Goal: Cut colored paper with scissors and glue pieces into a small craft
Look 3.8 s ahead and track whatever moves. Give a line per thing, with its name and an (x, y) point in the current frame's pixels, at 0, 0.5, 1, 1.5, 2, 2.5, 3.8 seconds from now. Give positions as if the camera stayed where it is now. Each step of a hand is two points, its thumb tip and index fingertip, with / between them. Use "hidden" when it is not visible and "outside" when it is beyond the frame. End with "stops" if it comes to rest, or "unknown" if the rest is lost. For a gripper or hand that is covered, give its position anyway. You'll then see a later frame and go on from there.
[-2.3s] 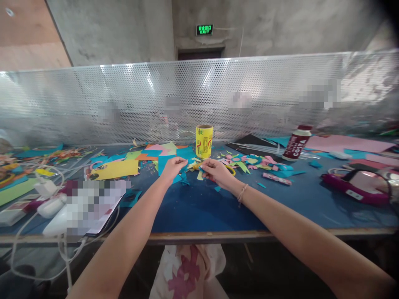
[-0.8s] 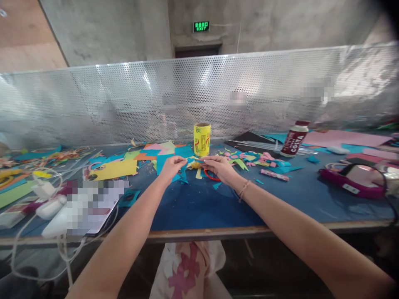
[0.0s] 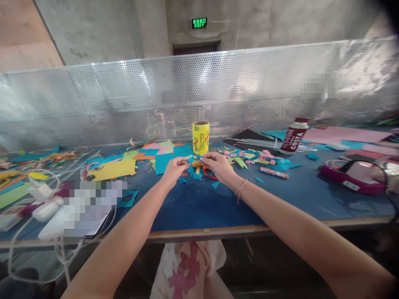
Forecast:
left hand: (192, 164)/(190, 161) (195, 166)/(193, 164) (199, 168)/(195, 162) (195, 164)/(195, 164) stops

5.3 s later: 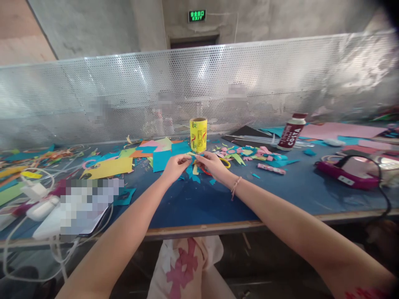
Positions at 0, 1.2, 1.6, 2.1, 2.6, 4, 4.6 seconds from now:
pale green paper craft piece: (190, 154) (191, 155) (191, 155) (191, 155) (186, 155) (173, 156) (174, 157)
left hand: (192, 160)/(192, 160) (193, 160)/(193, 159) (194, 161)/(194, 160) (194, 161)/(194, 160) (188, 157)/(187, 157) (177, 154)/(173, 152) (178, 156)/(175, 151)
right hand: (196, 155)/(197, 160) (197, 154)/(197, 158) (196, 156)/(198, 158) (196, 157)/(199, 159) (200, 151)/(199, 155) (184, 183)/(179, 181) (188, 178)/(186, 177)

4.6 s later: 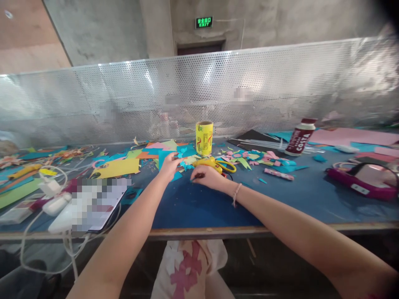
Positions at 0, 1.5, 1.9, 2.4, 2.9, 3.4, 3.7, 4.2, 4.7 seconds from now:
pale green paper craft piece: (180, 159) (192, 163) (194, 159) stops
curved blue paper scrap: (178, 174) (197, 176) (192, 181) stops
left hand: (184, 158)/(181, 153) (192, 176)/(199, 168) (196, 165)/(197, 167) (194, 164)/(193, 166) stops
right hand: (193, 181)/(192, 179) (200, 169)/(197, 165) (199, 170)/(196, 165) (200, 166)/(200, 163) (202, 163)/(200, 160) (200, 164)/(201, 159) (199, 165)/(203, 163) (197, 166)/(200, 165) (201, 162)/(200, 162)

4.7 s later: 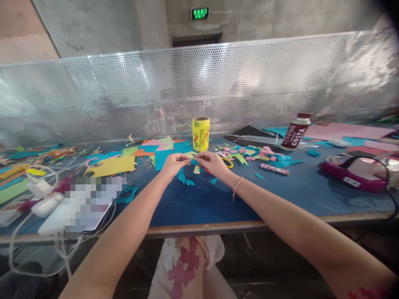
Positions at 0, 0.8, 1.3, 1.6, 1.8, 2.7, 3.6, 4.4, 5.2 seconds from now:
yellow hot glue gun: hidden (203, 158) (206, 150) (209, 146) (209, 146) (204, 147) (202, 142) (209, 137) (204, 138)
left hand: (192, 161)/(189, 160) (187, 161)/(185, 160) (188, 169)/(186, 168) stops
right hand: (198, 158)/(197, 158) (203, 164)/(211, 165) (215, 157)/(214, 154) (215, 154)/(216, 149) (210, 153)/(216, 149) (205, 154)/(210, 152) (195, 164)/(205, 147) (199, 159)/(208, 147) (197, 160)/(206, 151)

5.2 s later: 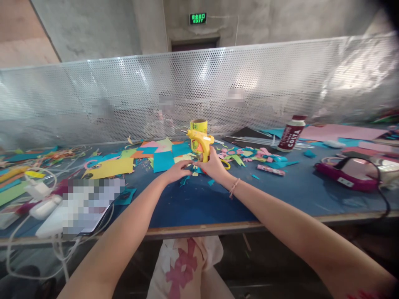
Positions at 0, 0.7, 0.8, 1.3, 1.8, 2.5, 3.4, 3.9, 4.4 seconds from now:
yellow hot glue gun: (201, 140) (214, 132) (213, 135) (200, 143) (200, 142) (201, 142) (203, 148) stops
curved blue paper scrap: (185, 179) (185, 179) (183, 175) (175, 177) stops
left hand: (192, 175)/(197, 166) (190, 168)/(188, 167) (187, 164)/(185, 163) (188, 168)/(186, 163) (193, 173)/(192, 163) (192, 162)/(187, 165) (181, 160)/(179, 162) (184, 161)/(180, 162) (184, 161)/(181, 162)
right hand: (194, 161)/(203, 152) (203, 154)/(213, 143) (205, 155)/(214, 145) (198, 162)/(204, 152) (195, 163)/(202, 152) (199, 153)/(204, 152) (205, 157)/(211, 152) (207, 160)/(212, 152) (207, 160)/(211, 153)

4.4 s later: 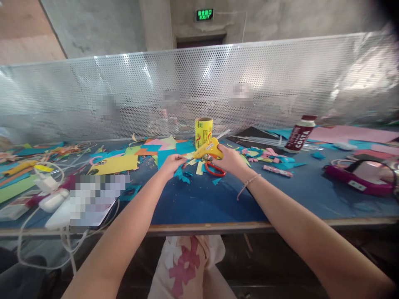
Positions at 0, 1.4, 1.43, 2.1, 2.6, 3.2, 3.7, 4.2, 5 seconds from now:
yellow hot glue gun: (208, 149) (209, 160) (209, 160) (209, 160) (209, 160) hidden hidden hidden hidden
right hand: (212, 159)/(216, 152) (192, 173)/(192, 170) (191, 174)/(191, 171) (194, 168)/(192, 171) (198, 168)/(196, 163) (196, 163)/(198, 163) stops

